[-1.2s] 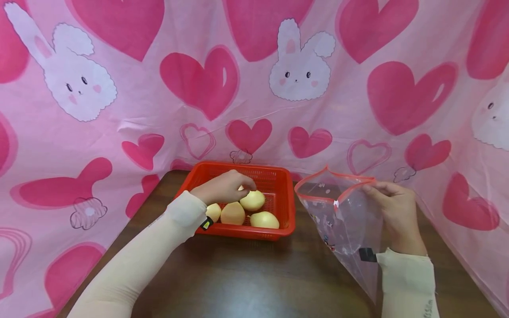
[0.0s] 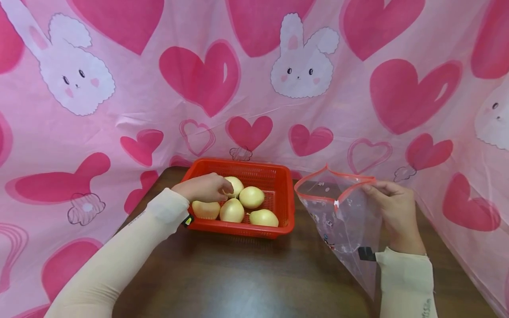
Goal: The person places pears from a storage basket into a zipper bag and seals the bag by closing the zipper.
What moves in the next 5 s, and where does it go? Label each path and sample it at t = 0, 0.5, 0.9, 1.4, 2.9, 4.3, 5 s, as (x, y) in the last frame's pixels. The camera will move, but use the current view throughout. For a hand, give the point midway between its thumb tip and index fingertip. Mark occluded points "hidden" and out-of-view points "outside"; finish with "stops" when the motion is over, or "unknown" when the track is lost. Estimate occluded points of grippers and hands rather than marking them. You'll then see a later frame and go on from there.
left hand: (231, 199) (218, 201) (213, 201) (214, 206) (213, 216) (209, 214) (209, 212)

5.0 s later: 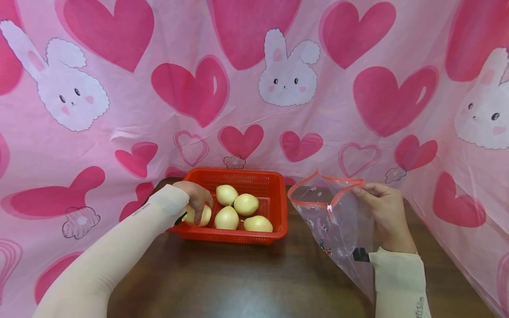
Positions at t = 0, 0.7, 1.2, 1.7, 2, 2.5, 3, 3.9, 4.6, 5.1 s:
yellow pear: (197, 215) (196, 213) (195, 210) (195, 209) (195, 207) (195, 203) (195, 200) (198, 195) (202, 192) (206, 190)
left hand: (202, 219) (202, 217) (201, 214) (202, 213) (202, 211) (202, 207) (202, 204) (207, 199) (210, 196) (213, 195)

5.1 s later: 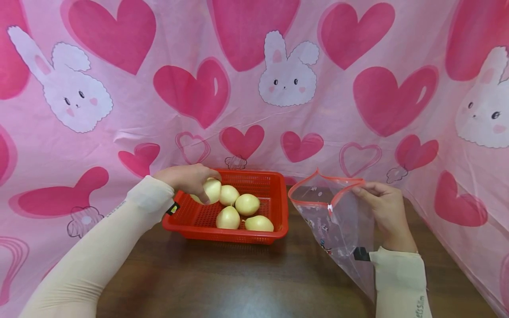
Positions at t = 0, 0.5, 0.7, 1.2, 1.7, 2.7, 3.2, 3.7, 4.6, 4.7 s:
yellow pear: (207, 190) (211, 187) (212, 186) (215, 185) (218, 184) (229, 183) (235, 182) (244, 183) (257, 183) (259, 182)
left hand: (214, 194) (217, 192) (218, 192) (221, 191) (223, 190) (234, 187) (241, 186) (249, 187) (262, 186) (263, 186)

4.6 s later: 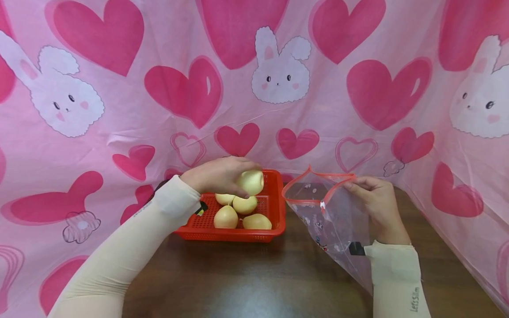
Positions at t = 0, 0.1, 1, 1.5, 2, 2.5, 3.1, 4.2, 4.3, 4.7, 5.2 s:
yellow pear: (250, 182) (252, 181) (264, 179) (269, 179) (276, 180) (282, 181) (286, 183) (295, 192) (296, 192) (295, 191) (302, 190)
left hand: (255, 186) (257, 185) (269, 182) (274, 183) (280, 182) (287, 184) (291, 187) (301, 197) (302, 198) (302, 195) (308, 195)
right hand: (349, 184) (349, 184) (349, 183) (349, 182) (348, 182) (348, 183) (347, 182) (340, 184) (340, 184) (337, 186) (334, 186)

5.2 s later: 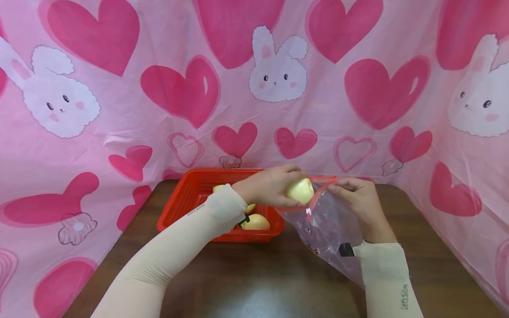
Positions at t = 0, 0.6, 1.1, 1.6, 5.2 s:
yellow pear: (299, 190) (298, 189) (298, 199) (303, 213) hidden
left hand: (305, 195) (303, 191) (306, 205) (307, 219) unknown
right hand: (332, 186) (330, 187) (328, 186) (325, 186) (320, 191)

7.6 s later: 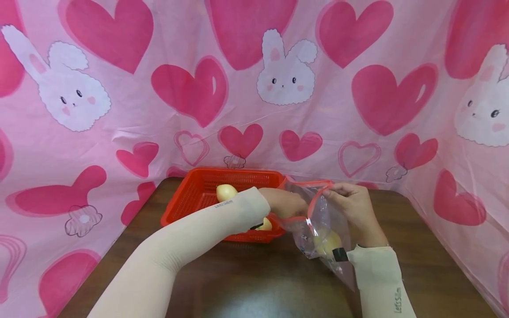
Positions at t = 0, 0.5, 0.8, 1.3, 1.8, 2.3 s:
left hand: (305, 228) (298, 228) (299, 227) (292, 221) (286, 217) (274, 211)

